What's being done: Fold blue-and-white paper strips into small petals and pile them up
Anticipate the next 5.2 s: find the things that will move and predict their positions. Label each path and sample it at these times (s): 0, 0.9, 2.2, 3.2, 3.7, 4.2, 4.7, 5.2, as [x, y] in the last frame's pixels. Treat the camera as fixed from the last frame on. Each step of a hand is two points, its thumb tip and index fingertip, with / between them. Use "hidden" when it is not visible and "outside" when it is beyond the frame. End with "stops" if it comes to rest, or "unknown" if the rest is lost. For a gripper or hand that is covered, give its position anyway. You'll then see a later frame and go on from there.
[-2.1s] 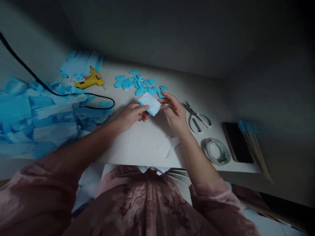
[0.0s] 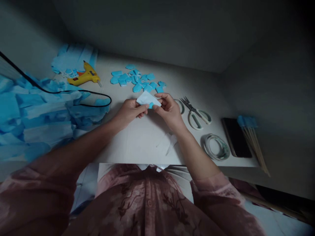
blue-and-white paper petal: [149, 100] [154, 105] [151, 111] [149, 110] [151, 109] [154, 104] [151, 101] [150, 100]
right hand: [151, 105]/[154, 97] [152, 105]/[152, 95] [157, 109]/[152, 106] [150, 105]/[150, 109] [146, 109]/[151, 111] [152, 103]/[156, 110] [158, 98]/[155, 97] [150, 109]/[149, 106]

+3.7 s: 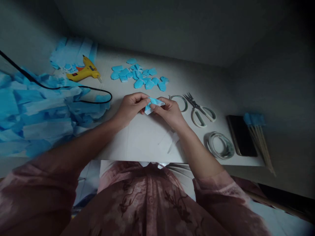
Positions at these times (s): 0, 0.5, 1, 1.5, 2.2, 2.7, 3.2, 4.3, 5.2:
blue-and-white paper petal: [153, 106] [156, 100] [153, 98] [152, 96] [152, 97] [154, 98] [152, 97] [153, 99] [153, 102]
left hand: [152, 100]/[150, 102] [152, 101]/[150, 106] [151, 99]/[146, 106] [150, 98]/[146, 104] [151, 100]/[147, 108] [153, 102]/[148, 108] [144, 84]/[148, 105] [154, 101]/[149, 110] [153, 106]/[149, 108]
right hand: [148, 106]/[153, 108] [154, 100]/[158, 106] [161, 94]/[157, 93] [152, 106]/[151, 102] [154, 101]/[155, 88] [154, 101]/[153, 90] [154, 101]/[153, 91] [153, 101]/[151, 94] [155, 101]/[149, 95]

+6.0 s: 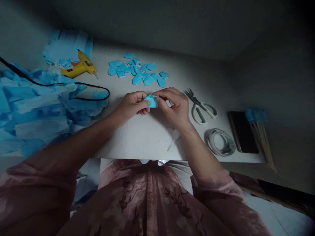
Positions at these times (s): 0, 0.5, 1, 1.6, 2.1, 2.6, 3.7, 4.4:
right hand: [156, 97]/[151, 97] [158, 98]/[149, 97] [156, 99]/[147, 99] [153, 97]/[150, 87] [154, 97]/[151, 91] [153, 99]/[149, 92] [204, 90]/[198, 87] [202, 95]/[197, 95]

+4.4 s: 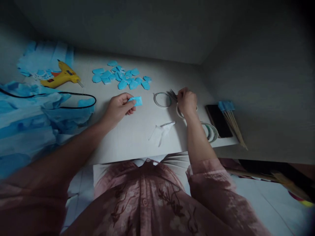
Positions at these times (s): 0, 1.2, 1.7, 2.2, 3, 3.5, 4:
left hand: [135, 102]/[134, 103] [137, 102]/[134, 106] [135, 101]/[132, 105] [139, 105]/[136, 107] [138, 104]/[138, 106] [139, 104]/[140, 106] [140, 107]/[140, 109]
right hand: [182, 94]/[178, 94] [144, 101]/[140, 104] [139, 108]/[135, 106] [139, 105]/[136, 93] [178, 96]/[174, 94] [178, 92]/[175, 92] [145, 102]/[143, 104]

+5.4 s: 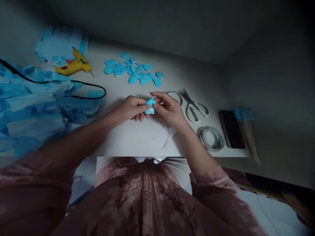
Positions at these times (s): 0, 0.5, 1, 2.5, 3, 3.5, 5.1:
blue-and-white paper petal: [150, 106] [154, 100] [189, 82] [181, 65] [158, 78] stops
white paper scraps: [168, 134] [168, 134] [168, 134] [168, 134] [175, 129] [149, 124] [222, 113]
left hand: [151, 107]/[148, 115] [150, 105]/[148, 107] [150, 117]/[151, 120] [146, 100]/[151, 102] [149, 108]/[153, 110] [149, 107]/[155, 108] unknown
right hand: [152, 105]/[150, 95] [158, 98]/[152, 90] [186, 83]/[185, 75] [181, 73]/[175, 66] [180, 128]/[178, 119] [158, 124]/[149, 121] [13, 84]/[36, 91]

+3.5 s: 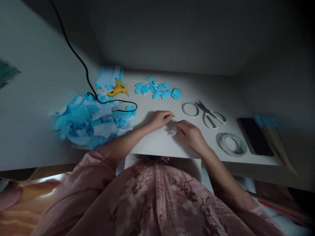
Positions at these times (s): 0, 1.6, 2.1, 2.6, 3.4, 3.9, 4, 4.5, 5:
white paper scraps: [173, 130] [242, 121] stops
whitish paper piece: hidden [102, 108] [107, 140] [149, 105] [169, 104] [179, 94] [176, 95] [168, 104] [165, 102]
blue-and-white paper strip: hidden hidden hidden [141, 110] [164, 98] [175, 135] stops
right hand: [180, 130]/[172, 128] [104, 106]/[111, 108] [102, 136]/[109, 135] [150, 98]/[153, 101] [174, 97]/[173, 102] [187, 90]/[184, 95] [183, 92]/[179, 96] [168, 103]/[169, 104] [177, 94]/[172, 102]

